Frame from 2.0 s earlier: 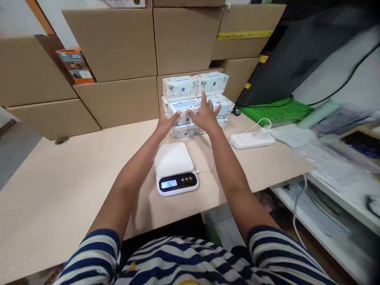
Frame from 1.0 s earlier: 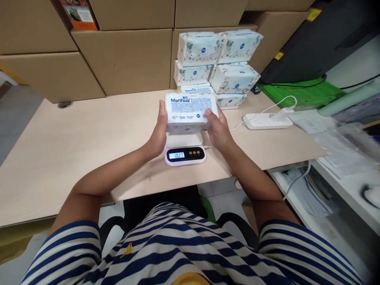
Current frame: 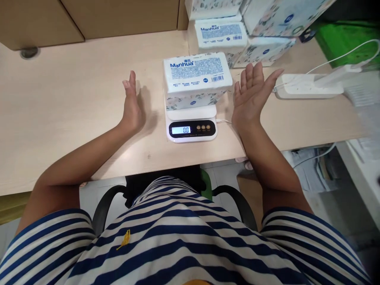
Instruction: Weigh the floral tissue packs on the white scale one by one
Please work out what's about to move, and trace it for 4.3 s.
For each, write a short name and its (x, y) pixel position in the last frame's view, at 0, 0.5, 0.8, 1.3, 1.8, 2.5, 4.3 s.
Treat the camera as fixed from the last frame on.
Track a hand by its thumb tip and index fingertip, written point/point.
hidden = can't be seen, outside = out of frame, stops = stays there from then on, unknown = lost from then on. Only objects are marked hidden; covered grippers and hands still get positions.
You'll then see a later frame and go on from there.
floral tissue pack: (197, 80) (197, 80) (197, 80) (197, 80) (179, 34) (82, 3) (80, 40)
left hand: (120, 87)/(128, 67) (126, 83)/(135, 67) (125, 85)/(133, 67) (151, 96)/(154, 66) (143, 112)/(125, 25) (31, 32)/outside outside
right hand: (291, 70)/(252, 58) (284, 66)/(248, 59) (274, 66)/(242, 60) (261, 72)/(222, 68) (217, 99)/(192, 64) (107, 30)/(113, 19) outside

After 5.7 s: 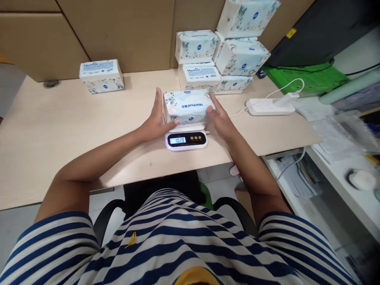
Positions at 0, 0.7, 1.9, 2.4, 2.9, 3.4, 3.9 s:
floral tissue pack: (188, 108) (192, 107) (182, 99) (144, 79) (133, 77) stops
right hand: (210, 105)/(207, 90) (245, 98)/(229, 89) (192, 116)/(184, 104) (147, 85)/(154, 78) unknown

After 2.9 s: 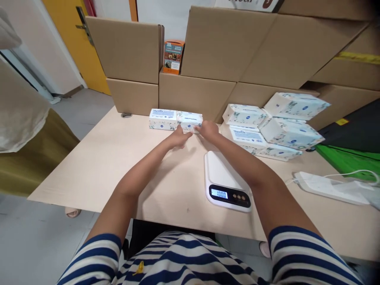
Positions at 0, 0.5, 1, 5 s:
floral tissue pack: (245, 116) (245, 116) (247, 111) (242, 153)
left hand: (194, 134)/(183, 128) (202, 136)/(192, 128) (239, 99)/(228, 112) (214, 143)/(207, 130)

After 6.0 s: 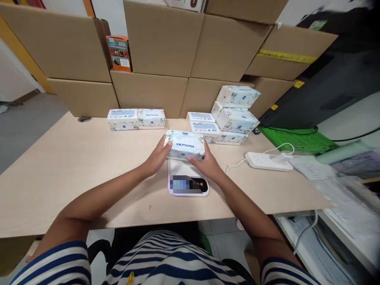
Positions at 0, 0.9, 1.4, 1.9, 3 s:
floral tissue pack: (185, 145) (163, 117) (122, 135) (123, 131) (130, 129)
left hand: (173, 139)/(172, 131) (154, 119)/(152, 110) (116, 143)/(108, 130) (117, 139)/(104, 122) (127, 141)/(116, 130)
right hand: (186, 156)/(202, 134) (168, 124)/(178, 106) (134, 139)/(133, 137) (137, 136)/(137, 130) (223, 135)/(215, 136)

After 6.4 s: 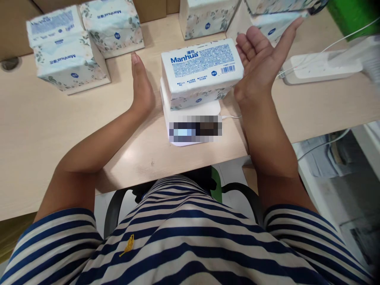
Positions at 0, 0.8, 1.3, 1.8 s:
floral tissue pack: (201, 73) (201, 73) (200, 81) (140, 58)
left hand: (133, 53)/(135, 43) (133, 53)/(130, 41) (178, 108)/(148, 51) (137, 74)/(95, 24)
right hand: (309, 40)/(241, 30) (297, 30)/(240, 30) (260, 16)/(211, 24) outside/(133, 37)

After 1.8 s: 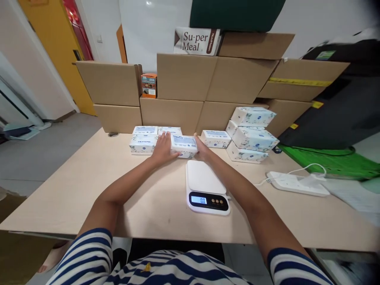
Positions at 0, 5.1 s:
floral tissue pack: (183, 146) (175, 140)
floral tissue pack: (216, 139) (172, 158)
left hand: (181, 153)/(171, 132) (162, 167)/(154, 146)
right hand: (194, 130)/(184, 138) (177, 166)/(188, 141)

